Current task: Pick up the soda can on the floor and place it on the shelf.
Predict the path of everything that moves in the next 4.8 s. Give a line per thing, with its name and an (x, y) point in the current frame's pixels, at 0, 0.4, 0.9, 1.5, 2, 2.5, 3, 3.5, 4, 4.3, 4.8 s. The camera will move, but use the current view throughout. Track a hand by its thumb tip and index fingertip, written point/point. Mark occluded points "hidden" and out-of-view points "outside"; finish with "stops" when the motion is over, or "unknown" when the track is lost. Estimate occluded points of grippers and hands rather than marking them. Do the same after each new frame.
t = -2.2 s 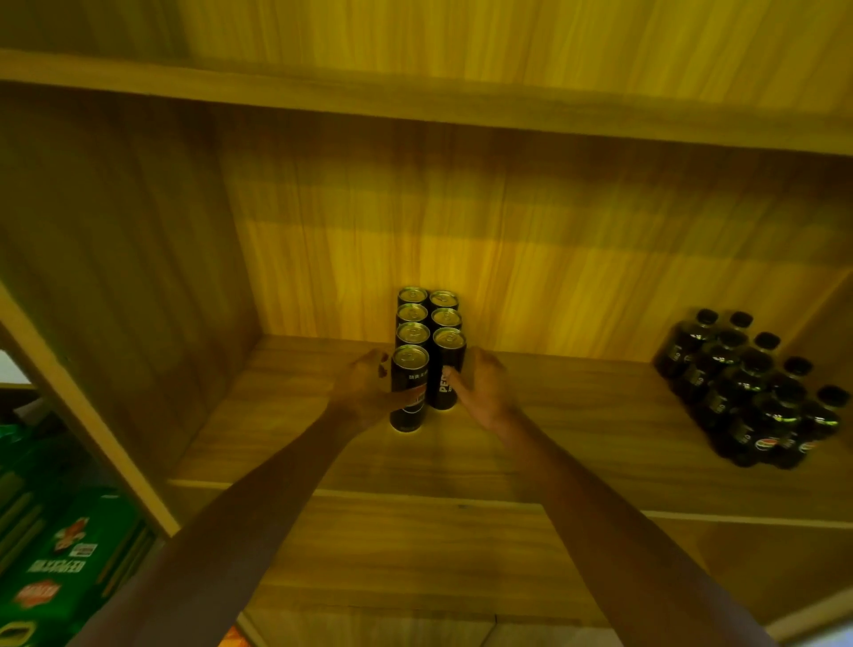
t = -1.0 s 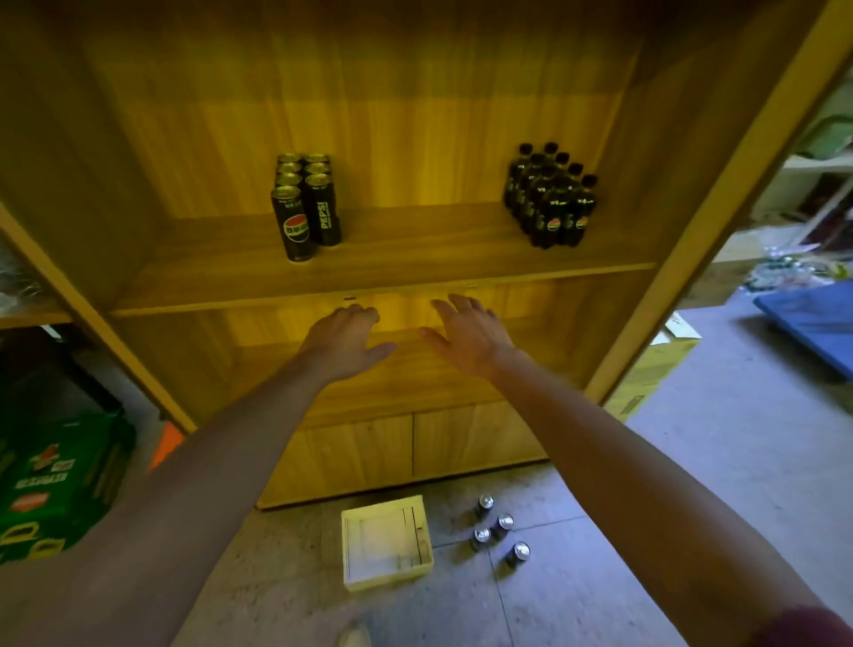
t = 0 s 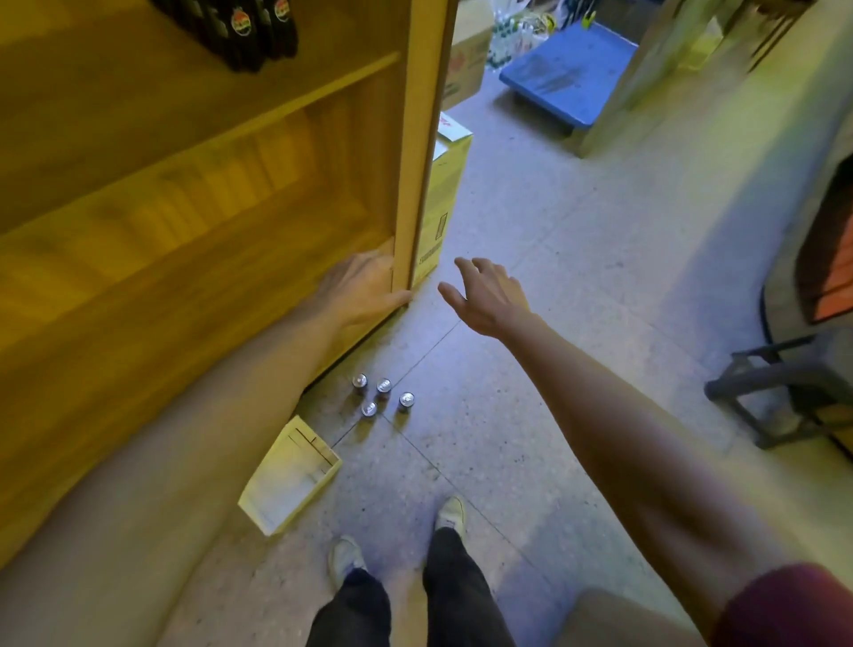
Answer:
black Pepsi can: (369, 411) (369, 411) (369, 411) (369, 411) (367, 395) (281, 344) outside outside outside outside outside
black Pepsi can: (407, 402) (407, 402) (407, 402) (406, 402) (400, 391) (334, 329) (46, 261) outside outside outside outside
left hand: (410, 295)/(394, 273) (389, 325)/(369, 317) (376, 403)/(365, 400) (379, 416)/(368, 406) (379, 399)/(368, 391) (306, 350)/(286, 332) outside unknown
right hand: (444, 283)/(460, 262) (414, 318)/(423, 305) (403, 394)/(409, 382) (399, 410)/(407, 395) (394, 400)/(398, 385) (320, 345)/(326, 317) outside/(3, 219) outside outside outside outside

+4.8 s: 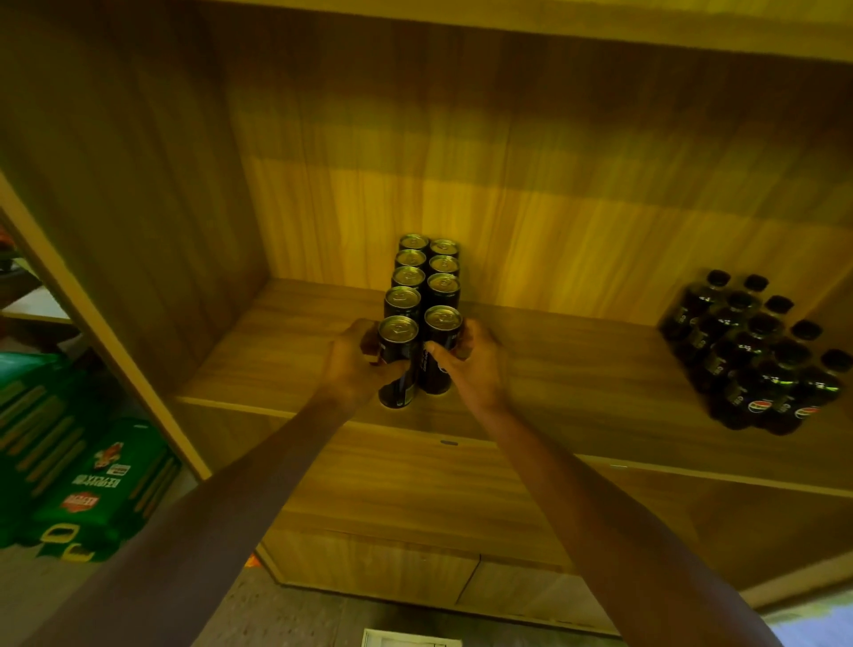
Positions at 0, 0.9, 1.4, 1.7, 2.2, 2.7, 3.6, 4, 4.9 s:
black Pepsi can: (397, 362) (397, 355) (399, 353) (399, 332) stops
black Pepsi can: (439, 350) (441, 338) (442, 334) (441, 319) stops
left hand: (405, 366)/(389, 332) (404, 359)/(390, 326) (396, 380)/(375, 350) (403, 426)/(391, 378) (519, 482)/(504, 423) outside/(766, 621) outside outside outside
right hand: (428, 345)/(451, 327) (430, 331)/(451, 315) (432, 345)/(455, 324) (437, 390)/(463, 353) (567, 467)/(594, 414) outside outside outside outside

